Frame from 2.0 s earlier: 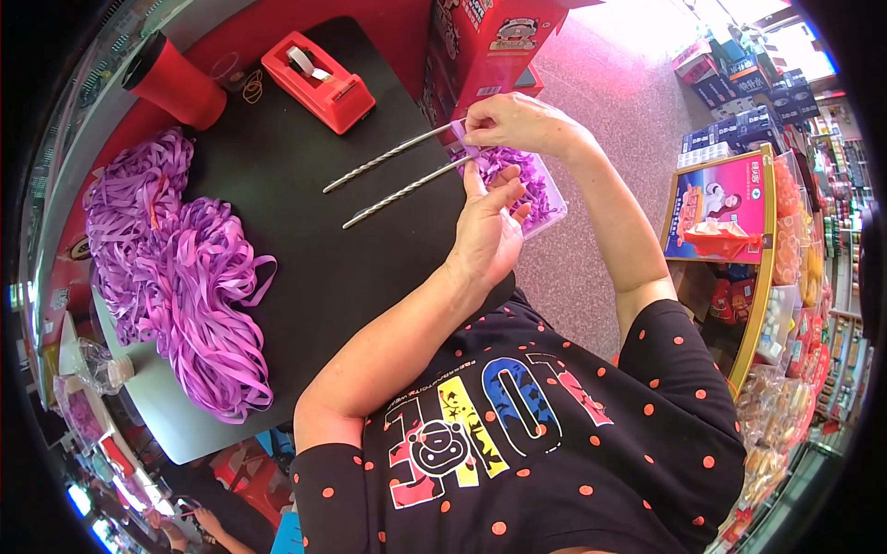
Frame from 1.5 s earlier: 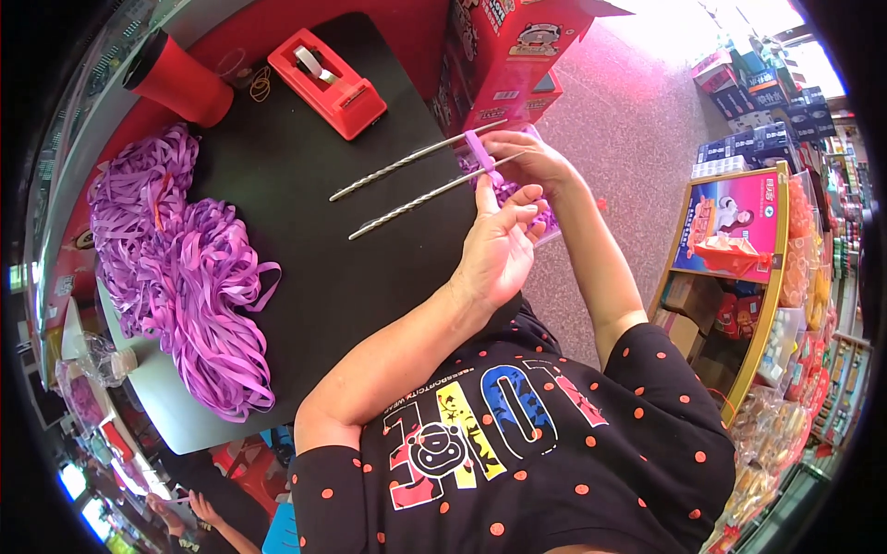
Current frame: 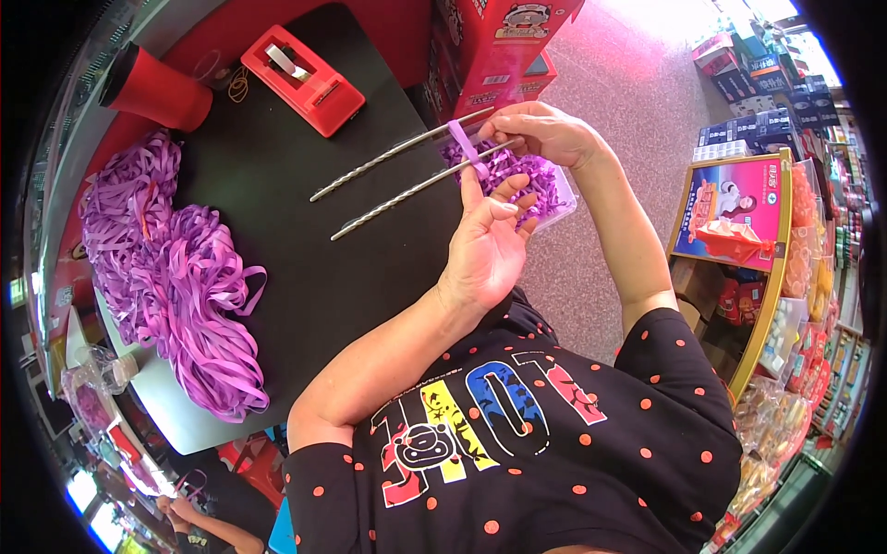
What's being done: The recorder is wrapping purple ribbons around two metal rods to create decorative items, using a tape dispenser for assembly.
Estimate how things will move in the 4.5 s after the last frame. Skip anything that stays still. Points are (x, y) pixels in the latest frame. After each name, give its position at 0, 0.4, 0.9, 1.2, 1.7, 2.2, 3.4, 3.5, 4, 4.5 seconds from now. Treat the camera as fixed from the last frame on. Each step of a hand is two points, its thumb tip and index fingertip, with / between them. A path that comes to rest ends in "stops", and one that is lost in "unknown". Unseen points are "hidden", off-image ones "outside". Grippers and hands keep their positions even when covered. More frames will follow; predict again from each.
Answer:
purple ribbon: hidden hidden hidden hidden hidden hidden (179, 294) (177, 289) (148, 324) (146, 370)
left hand: (510, 208)/(484, 153) (505, 205)/(484, 156) (509, 206)/(488, 158) (512, 212)/(483, 153) (517, 215)/(484, 150) (519, 213)/(485, 152) (178, 296)/(173, 294) (178, 292)/(172, 291) (147, 332)/(147, 329) (120, 351)/(129, 360)
right hand: (498, 122)/(486, 137) (461, 148)/(452, 153) (463, 155)/(463, 162) (478, 137)/(495, 132) (482, 142)/(493, 137) (483, 120)/(488, 111) (543, 192)/(540, 188) (545, 200)/(541, 195) (566, 174)/(559, 166) (573, 175)/(565, 166)

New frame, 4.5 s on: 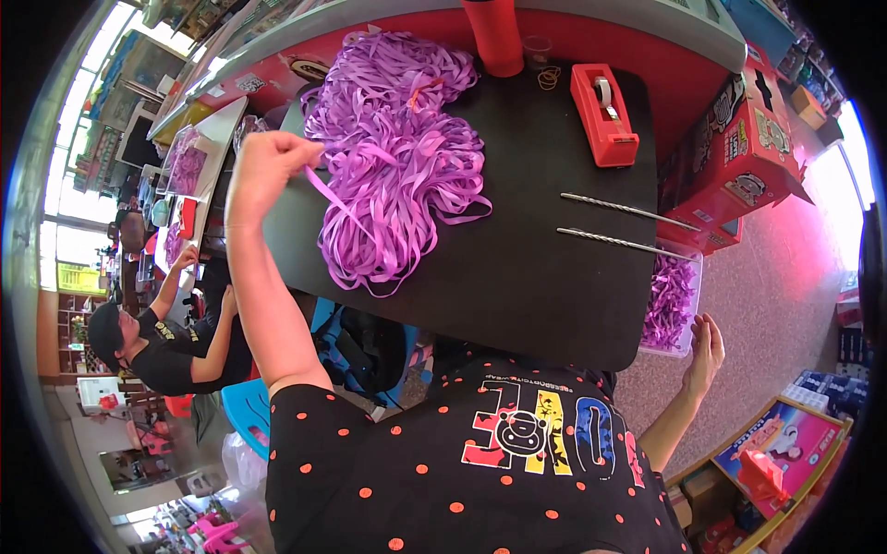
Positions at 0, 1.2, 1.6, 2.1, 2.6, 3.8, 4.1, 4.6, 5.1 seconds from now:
purple ribbon: (322, 180) (726, 280) (739, 278) (702, 238) (665, 229) (653, 238) (641, 241) (635, 245) (629, 250)
left hand: (317, 147)/(313, 160) (773, 260)/(773, 263) (782, 247)/(780, 247) (709, 220)/(710, 222) (676, 204)/(680, 197) (666, 222)/(663, 214) stops
right hand: (707, 324)/(704, 314) (785, 278)/(775, 273) (783, 281)/(775, 272) (708, 251)/(693, 248) (674, 237)/(660, 236) (649, 241)/(649, 233) (626, 275)/(627, 268) (618, 282)/(615, 281) (609, 282)/(610, 280)

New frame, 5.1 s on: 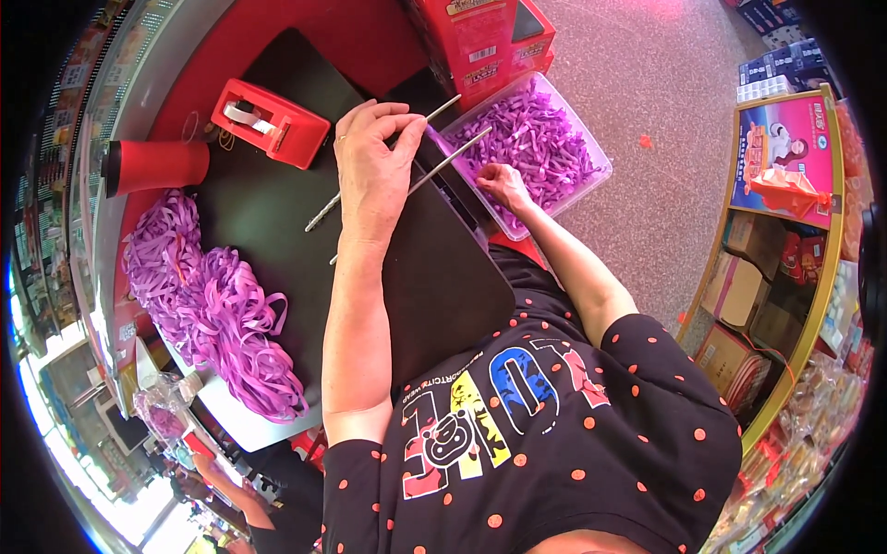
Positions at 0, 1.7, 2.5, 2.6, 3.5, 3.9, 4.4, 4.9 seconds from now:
purple ribbon: (450, 155) (533, 230) (406, 93) (419, 104) (483, 181) (456, 165) (417, 108) (447, 140)
right hand: (478, 181)/(479, 177) (655, 392)/(655, 362) outside/(356, 7) (387, 24)/(375, 28) (584, 246)/(556, 217) (625, 182)/(535, 130) (414, 24)/(385, 19) (506, 132)/(482, 121)

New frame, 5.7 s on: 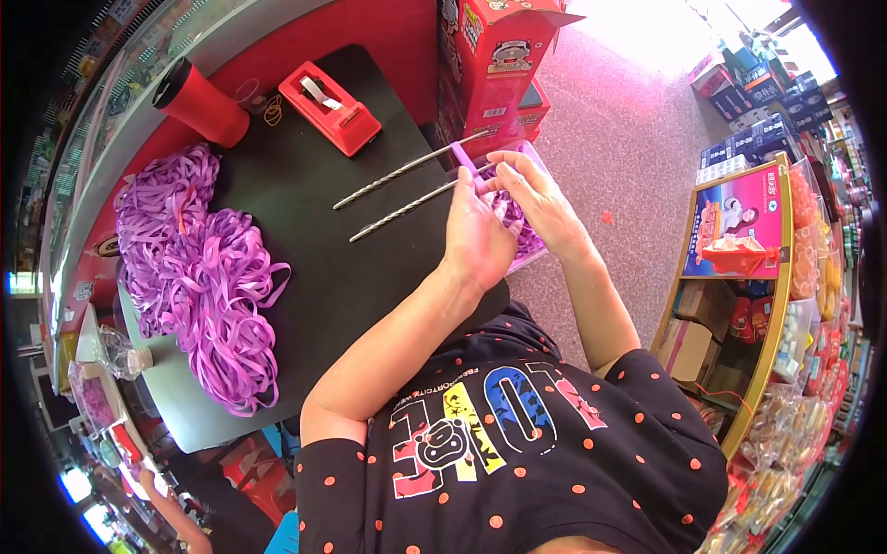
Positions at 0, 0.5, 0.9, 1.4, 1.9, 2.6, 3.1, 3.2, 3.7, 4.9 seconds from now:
piece of clear tape: hidden hidden (338, 98) (335, 96) (360, 108) (466, 142) (506, 194) (507, 197) (520, 186) (468, 161)
left hand: (462, 170)/(502, 167) (448, 175)/(483, 174) (458, 174)/(488, 172) unknown
right hand: (502, 171)/(493, 160) (457, 103)/(446, 92) (347, 87)/(357, 96) (339, 92)/(354, 96) (370, 109)/(378, 112) (475, 135)/(474, 141) (516, 198)/(515, 195) (516, 199)/(514, 195) (528, 187)/(526, 185) (473, 161)/(480, 152)

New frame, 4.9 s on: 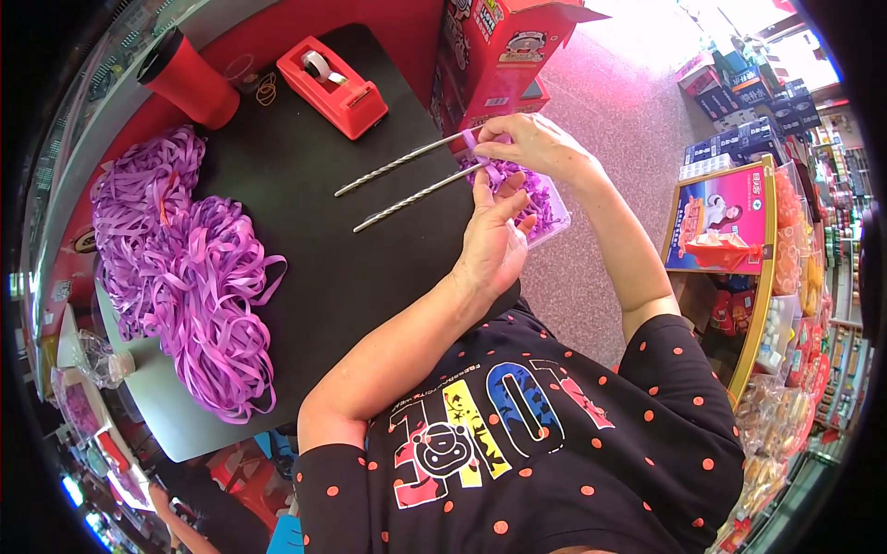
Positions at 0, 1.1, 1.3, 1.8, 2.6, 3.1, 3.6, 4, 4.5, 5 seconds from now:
left hand: (523, 191)/(486, 163) (519, 195)/(486, 160) (517, 196)/(482, 167) (515, 200)/(481, 173) (515, 200)/(486, 159) (510, 203)/(485, 155) (506, 200)/(487, 154) (494, 198)/(485, 161) (505, 203)/(485, 164) (506, 201)/(490, 155)
right hand: (481, 151)/(487, 142) (501, 135)/(488, 145) (470, 153)/(453, 154) (474, 155)/(445, 161) (486, 137)/(479, 149) (490, 124)/(473, 154) (491, 137)/(482, 147) (463, 162)/(462, 171) (477, 161)/(476, 166) (475, 159)/(489, 151)

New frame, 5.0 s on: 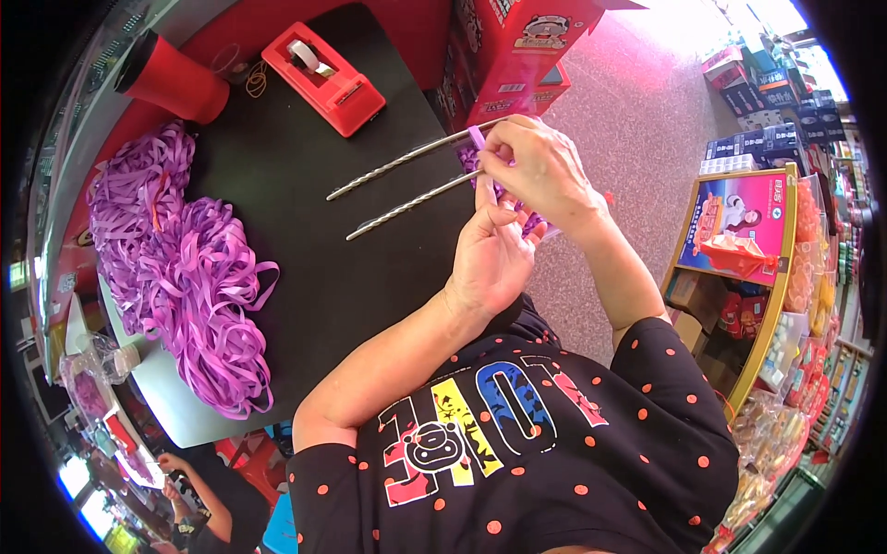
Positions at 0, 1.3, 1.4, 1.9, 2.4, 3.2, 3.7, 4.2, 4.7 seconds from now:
purple ribbon: (481, 145) (502, 146) (500, 149) hidden hidden hidden hidden hidden hidden
purple ribbon: hidden hidden hidden hidden (165, 299) hidden (99, 489) (54, 380) hidden
left hand: (514, 212)/(501, 153) (531, 190)/(514, 155) (531, 190)/(510, 155) (274, 328)/(271, 280) (162, 311)/(155, 309) unknown
right hand: (484, 158)/(500, 148) (504, 111)/(504, 93) (495, 113)/(491, 103) (531, 105)/(529, 108) (558, 145)/(555, 138) (568, 164)/(557, 152) (334, 283)/(301, 241) (74, 345)/(89, 341) (260, 286)/(235, 263)

